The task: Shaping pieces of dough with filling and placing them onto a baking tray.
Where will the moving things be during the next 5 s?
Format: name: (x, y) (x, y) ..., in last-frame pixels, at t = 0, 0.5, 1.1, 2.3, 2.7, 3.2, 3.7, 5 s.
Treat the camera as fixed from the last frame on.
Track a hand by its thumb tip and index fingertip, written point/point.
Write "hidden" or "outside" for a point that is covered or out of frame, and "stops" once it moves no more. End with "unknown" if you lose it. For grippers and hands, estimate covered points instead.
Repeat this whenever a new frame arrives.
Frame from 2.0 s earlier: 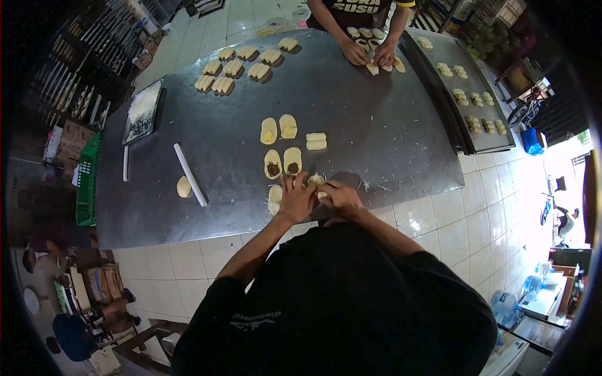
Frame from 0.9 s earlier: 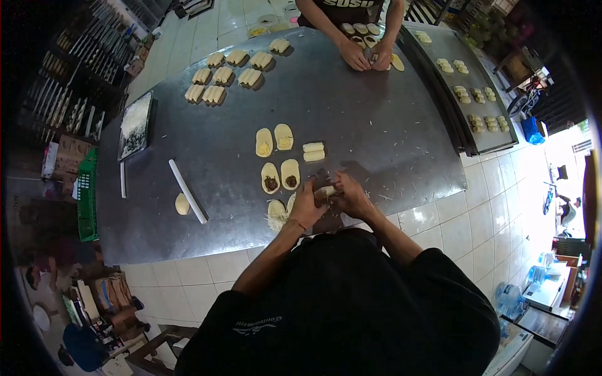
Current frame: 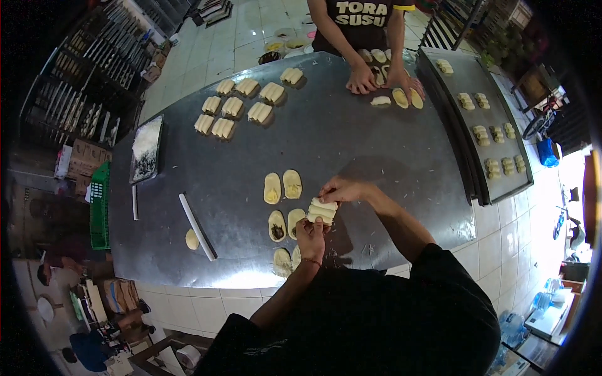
pair of dough rolls: (324, 208) (327, 214) (417, 192) (509, 104) (497, 98) stops
cheese-filled dough piece: (320, 219) (323, 224) (406, 184) hidden (500, 105) stops
left hand: (319, 218)/(317, 218) (308, 208)/(302, 203) (404, 177)/(405, 177) (478, 112)/(469, 106) (378, 259)/(374, 249) (275, 301)/(272, 294) (287, 177)/(264, 156) (291, 182)/(284, 174)
right hand: (324, 204)/(320, 200) (333, 204)/(344, 196) (416, 197)/(409, 198) (493, 96)/(497, 89) (388, 245)/(377, 233) (341, 252)/(339, 244) (299, 170)/(319, 144) (302, 181)/(305, 176)

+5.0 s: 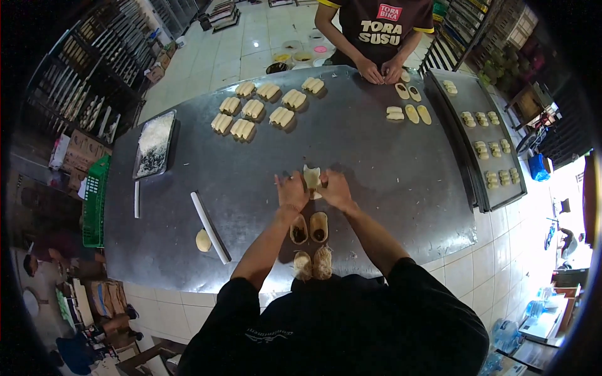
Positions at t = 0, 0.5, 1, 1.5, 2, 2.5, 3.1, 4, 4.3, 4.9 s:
yellow-filled dough piece: (313, 182) (310, 163) (302, 169) (320, 186) stops
chocolate-filled dough piece: (319, 227) (319, 227) (319, 227) (318, 227) (320, 220) (319, 227) (318, 212) (323, 223) (322, 204) (328, 207)
left hand: (306, 189)/(300, 181) (302, 161)/(301, 157) (282, 163)/(279, 160) (310, 211)/(274, 190) (306, 226)/(297, 214) (317, 254)/(315, 248) (307, 200)/(306, 190) (315, 227)/(318, 203) (313, 208)/(312, 188) (319, 216)/(321, 196)
right hand: (318, 187)/(321, 183) (318, 166)/(319, 163) (308, 180)/(308, 168) (326, 210)/(349, 181) (332, 215)/(340, 204) (328, 251)/(328, 247) (323, 206)/(325, 201) (329, 225)/(327, 207) (327, 209)/(330, 193) (333, 213)/(332, 191)

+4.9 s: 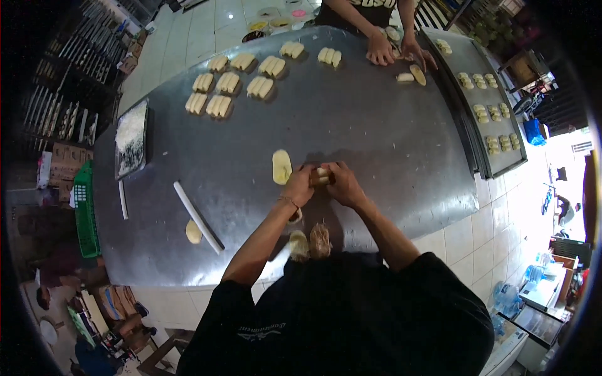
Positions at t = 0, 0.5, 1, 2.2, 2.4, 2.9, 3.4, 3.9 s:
cheese-filled dough piece: (320, 241) (322, 236) (320, 236) (313, 223) (321, 235) (321, 190) stops
left hand: (314, 189)/(314, 167) (315, 213)/(280, 179) (313, 247)/(312, 237) (297, 201)/(290, 186) (319, 229)/(317, 209) (311, 196)/(295, 172) (275, 148)/(245, 132) (276, 182)/(276, 174)
right hand: (329, 184)/(326, 161) (324, 209)/(347, 176) (331, 244)/(332, 237) (316, 221)/(316, 209) (328, 236)/(322, 224) (326, 186)/(330, 166) (287, 145)/(300, 123) (290, 178)/(288, 173)

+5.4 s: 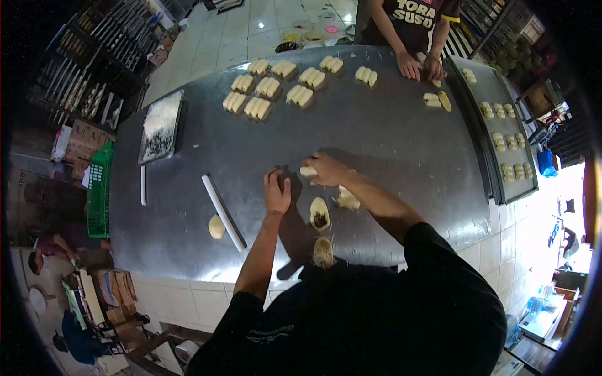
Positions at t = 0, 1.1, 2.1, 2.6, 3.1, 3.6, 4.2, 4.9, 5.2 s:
yellow-filled dough piece: (309, 171) (317, 185) stops
chocolate-filled dough piece: (320, 213) (318, 213) (316, 197) (308, 216) (311, 180) (318, 194) stops
cheese-filled dough piece: (324, 252) (324, 252) (324, 252) (324, 252) (324, 252) (324, 252) (324, 248) (323, 241) (326, 238)
left hand: (286, 177)/(280, 171) (314, 234)/(313, 230) (307, 187)/(306, 183) (302, 213)/(301, 195) (307, 185)/(298, 159) (306, 220)/(289, 193) (313, 226)/(304, 214) (310, 230)/(306, 227) (316, 221)/(315, 218)
right hand: (312, 186)/(307, 166) (328, 236)/(328, 234) (319, 198)/(319, 193) (312, 226)/(307, 205) (319, 185)/(321, 165) (322, 221)/(326, 199) (331, 224)/(339, 221) (331, 234)/(335, 229) (327, 232)/(328, 227)

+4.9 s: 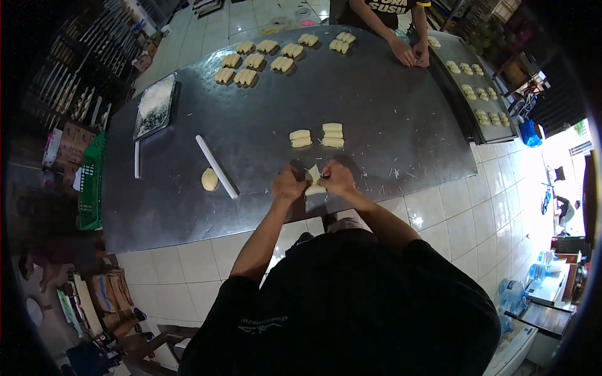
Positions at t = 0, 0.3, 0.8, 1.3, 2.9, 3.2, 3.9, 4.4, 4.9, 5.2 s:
yellow-filled dough piece: (332, 127) (332, 127) (332, 127) (332, 127) (368, 147) (461, 190) (500, 126) (472, 50) (466, 49) (471, 53)
chocolate-filled dough piece: (333, 134) (333, 134) (333, 134) (333, 134) (362, 145) (460, 185) (498, 122) (470, 47) (465, 47) (469, 50)
cheese-filled dough piece: (332, 143) (332, 143) (332, 143) (332, 143) (356, 143) (458, 180) (497, 118) (470, 44) (465, 44) (468, 48)
cheese-filled dough piece: (314, 182) (316, 177) (305, 167) (317, 180) hidden (332, 142) stops
left hand: (300, 177)/(297, 175) (306, 166)/(304, 163) (279, 157)/(273, 151) (312, 186)/(308, 162) (340, 135)/(338, 141) (446, 172)/(444, 176) (485, 120)/(480, 120) (457, 43)/(453, 43) (448, 45)/(445, 43) (441, 55)/(431, 50)
right hand: (322, 178)/(325, 173) (317, 173)/(318, 169) (309, 172)/(308, 159) (321, 188)/(317, 164) (360, 150)/(353, 149) (457, 188)/(452, 186) (493, 131)/(492, 131) (462, 53)/(461, 52) (455, 53)/(454, 56) (456, 50)/(455, 43)

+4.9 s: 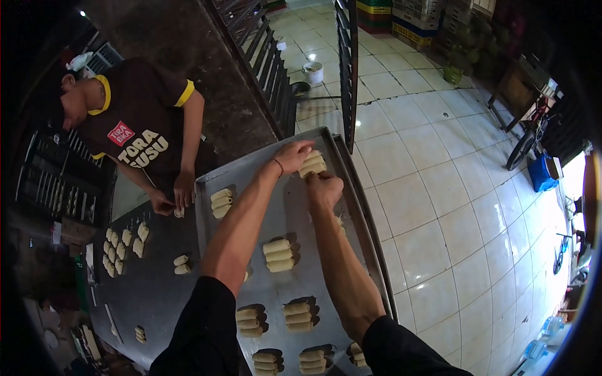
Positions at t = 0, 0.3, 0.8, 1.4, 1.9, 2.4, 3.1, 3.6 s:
yellow-filled dough piece: (314, 170) (308, 193) (294, 241) stops
chocolate-filled dough piece: (312, 164) (305, 185) (290, 231) stops
cheese-filled dough piece: (310, 156) (302, 177) (284, 223) stops
metal baking tray: (287, 273) (287, 273) (287, 273) (309, 262) (291, 356) (322, 358) (202, 372) (204, 370)
left hand: (308, 149)/(311, 142) (242, 222)/(233, 210) outside outside outside (196, 351)/(186, 338) (196, 373)/(193, 365) (155, 330)/(159, 331)
right hand: (312, 173)/(315, 177) (314, 164)/(319, 141) outside (366, 316)/(371, 313) outside outside (310, 345)/(318, 337) (148, 325)/(150, 320)

